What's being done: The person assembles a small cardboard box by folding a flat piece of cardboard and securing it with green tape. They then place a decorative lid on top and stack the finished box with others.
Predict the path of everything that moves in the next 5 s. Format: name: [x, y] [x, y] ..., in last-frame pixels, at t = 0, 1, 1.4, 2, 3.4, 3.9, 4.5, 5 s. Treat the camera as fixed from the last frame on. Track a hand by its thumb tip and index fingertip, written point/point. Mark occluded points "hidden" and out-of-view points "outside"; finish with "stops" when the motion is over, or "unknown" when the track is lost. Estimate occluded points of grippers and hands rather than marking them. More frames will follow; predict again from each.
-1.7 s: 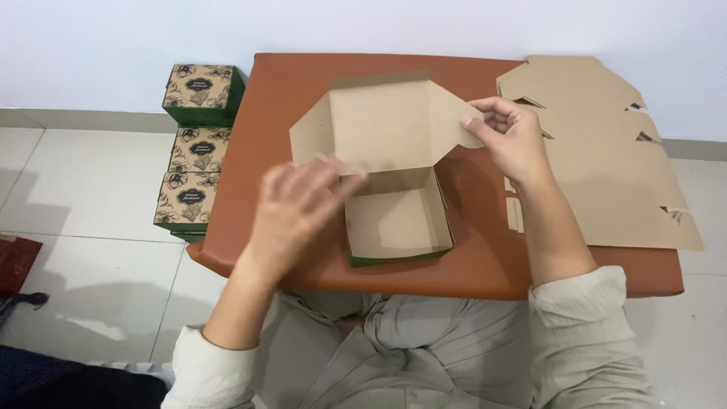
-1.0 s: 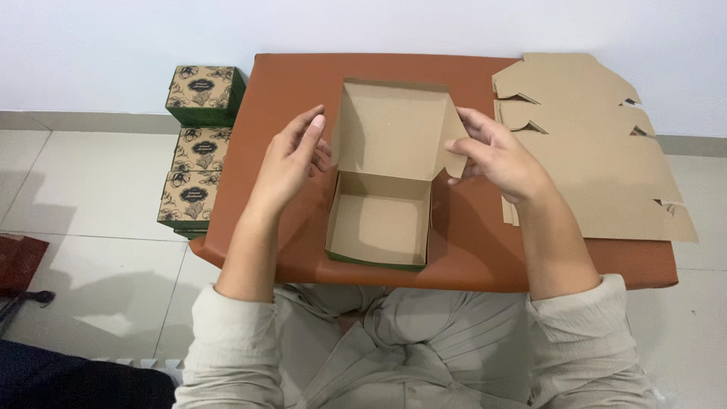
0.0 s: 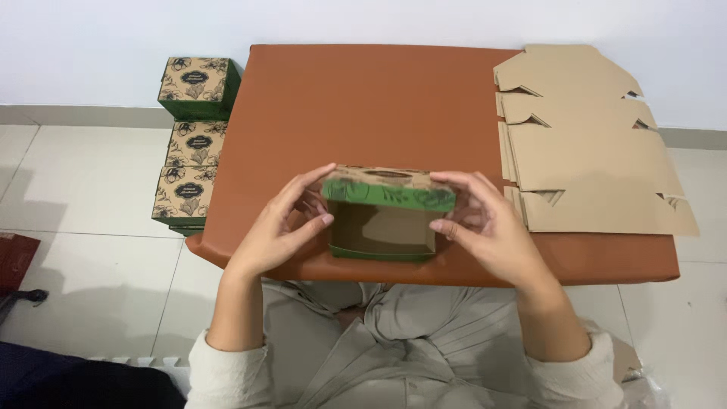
green and kraft floral box: [385, 210] [391, 204] [394, 200] [392, 182] [390, 183] [400, 188] [398, 187] [409, 182]
left hand: [330, 219]/[332, 166] [340, 229]/[342, 174] [338, 197]/[334, 148] [342, 160]/[339, 128] [341, 178]/[353, 134] [353, 216]/[362, 177] [356, 195]/[349, 146] [372, 209]/[359, 148]
right hand: [434, 227]/[436, 173] [449, 225]/[445, 185] [455, 201]/[448, 172] [451, 166]/[445, 152] [442, 199]/[436, 173] [459, 209]/[443, 178] [432, 195]/[434, 147] [449, 168]/[441, 136]

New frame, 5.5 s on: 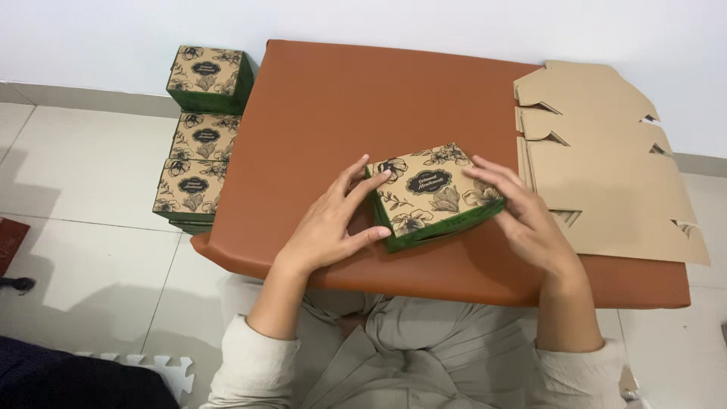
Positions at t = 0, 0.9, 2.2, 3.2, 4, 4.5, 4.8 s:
left hand: [389, 238]/[388, 178] [394, 247]/[411, 231] [414, 253]/[405, 198] [409, 259]/[374, 158] [404, 265]/[396, 173] [405, 263]/[398, 178] [405, 263]/[399, 180]
right hand: [490, 207]/[467, 171] [476, 230]/[466, 206] [459, 236]/[457, 190] [426, 240]/[388, 226] [419, 242]/[394, 219] [485, 220]/[482, 212] [493, 225]/[483, 220]

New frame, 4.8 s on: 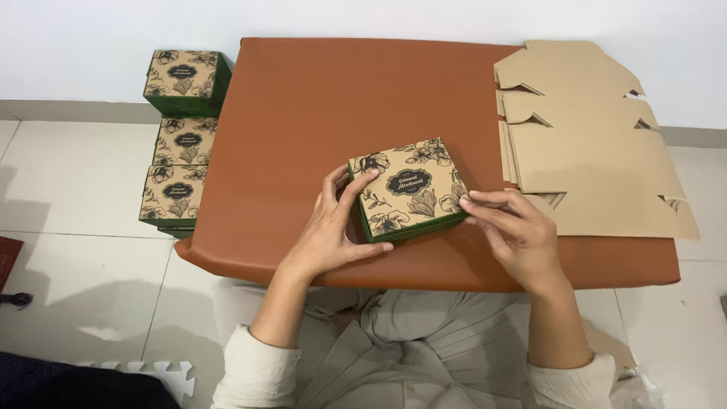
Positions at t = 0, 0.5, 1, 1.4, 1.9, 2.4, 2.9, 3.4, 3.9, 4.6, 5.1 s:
green and kraft floral box: [409, 189] [411, 188] [409, 190] [408, 192] [392, 207] [121, 121] [143, 128] [168, 129] stops
left hand: [388, 257]/[377, 174] [396, 249]/[390, 187] [388, 234]/[405, 206] [389, 233]/[340, 179] [356, 220]/[326, 171] [115, 150]/[117, 162] [136, 138]/[137, 153] [177, 130]/[106, 127] [211, 141]/[132, 123] [277, 244]/[259, 215] [291, 244]/[276, 211]
right hand: [475, 214]/[463, 209] [464, 220]/[460, 206] [457, 224]/[456, 214] [457, 227]/[458, 220] [435, 224]/[450, 159] [408, 182]/[404, 162] [418, 185]/[411, 177] [424, 188]/[416, 183] [424, 192]/[417, 184] [503, 205]/[503, 179] [506, 227]/[511, 185]

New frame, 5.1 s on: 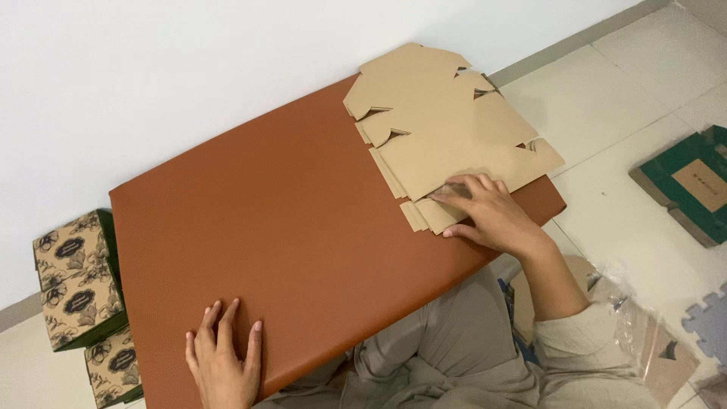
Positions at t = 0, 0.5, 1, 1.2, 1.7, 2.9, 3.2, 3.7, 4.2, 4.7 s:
flat die-cut cardboard box blank: [445, 131] [445, 131] [482, 139] [482, 139] [484, 138] [325, 228] [322, 235] [321, 219] [321, 224] [321, 225]
left hand: [259, 327]/[235, 302] [262, 315]/[243, 290] [266, 301]/[252, 275] [268, 300]/[252, 273] [265, 300]/[251, 277] [283, 339]/[300, 322] [304, 343]/[308, 316] [291, 287]/[285, 272] [319, 318]/[325, 299] [306, 325]/[309, 306]
right hand: [444, 236]/[434, 198] [455, 237]/[451, 202] [465, 234]/[469, 205] [465, 231]/[468, 201] [479, 217]/[462, 202] [359, 316]/[336, 294] [384, 306]/[361, 295] [369, 261]/[363, 249] [345, 305]/[332, 300] [403, 272]/[396, 266]

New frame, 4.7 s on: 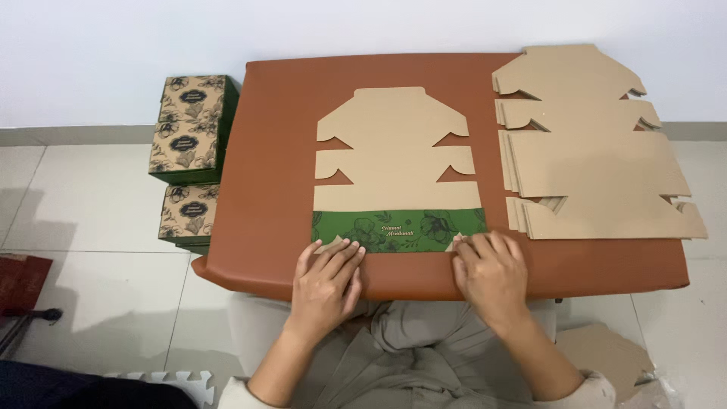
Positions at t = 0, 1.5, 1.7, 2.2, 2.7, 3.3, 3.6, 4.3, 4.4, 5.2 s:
flat die-cut cardboard box blank: [394, 182] [398, 189] [394, 199] [397, 214] [400, 185] [397, 187] [400, 189] [398, 188] [400, 189] [402, 183]
left hand: [357, 269]/[365, 252] [354, 249]/[367, 230] [361, 314]/[376, 255] [336, 280]/[350, 273] [344, 184]/[339, 174] [374, 224]/[362, 176] [377, 232]/[364, 182] [365, 232]/[356, 182] [365, 233]/[354, 178] [347, 228]/[361, 225]
right hand: [462, 254]/[457, 246] [435, 249]/[418, 226] [410, 304]/[412, 242] [439, 268]/[423, 261] [441, 183]/[432, 176] [420, 198]/[411, 171] [383, 226]/[399, 183] [448, 229]/[444, 181] [441, 227]/[433, 169] [415, 251]/[404, 249]

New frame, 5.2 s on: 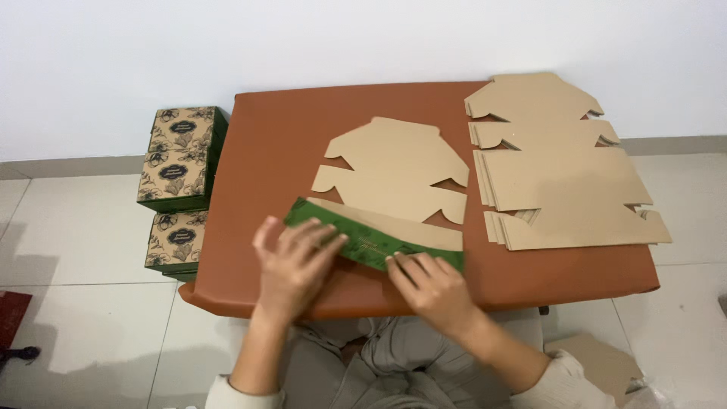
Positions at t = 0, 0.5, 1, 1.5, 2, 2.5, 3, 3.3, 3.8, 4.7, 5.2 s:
flat die-cut cardboard box blank: [384, 202] [344, 257] [345, 248] [385, 228] [368, 219] [367, 219] [366, 219] [369, 220] [369, 220] [367, 230] [378, 230]
left hand: [333, 248]/[346, 244] [253, 251]/[258, 254] [262, 225]/[248, 213] [195, 195]/[185, 170] [373, 309]/[363, 308] [371, 298]/[356, 285] [333, 304]/[347, 286] [325, 328]/[357, 288] [336, 301]/[359, 286] [348, 319]/[360, 306] [322, 330]/[324, 276]
right hand: [399, 267]/[389, 265] [473, 217]/[439, 176] [460, 261]/[445, 190] [462, 269]/[457, 272] [402, 307]/[400, 302] [372, 300]/[383, 276] [431, 285]/[416, 275] [425, 324]/[399, 288] [398, 311]/[394, 277] [427, 316]/[404, 301] [428, 271]/[430, 269]

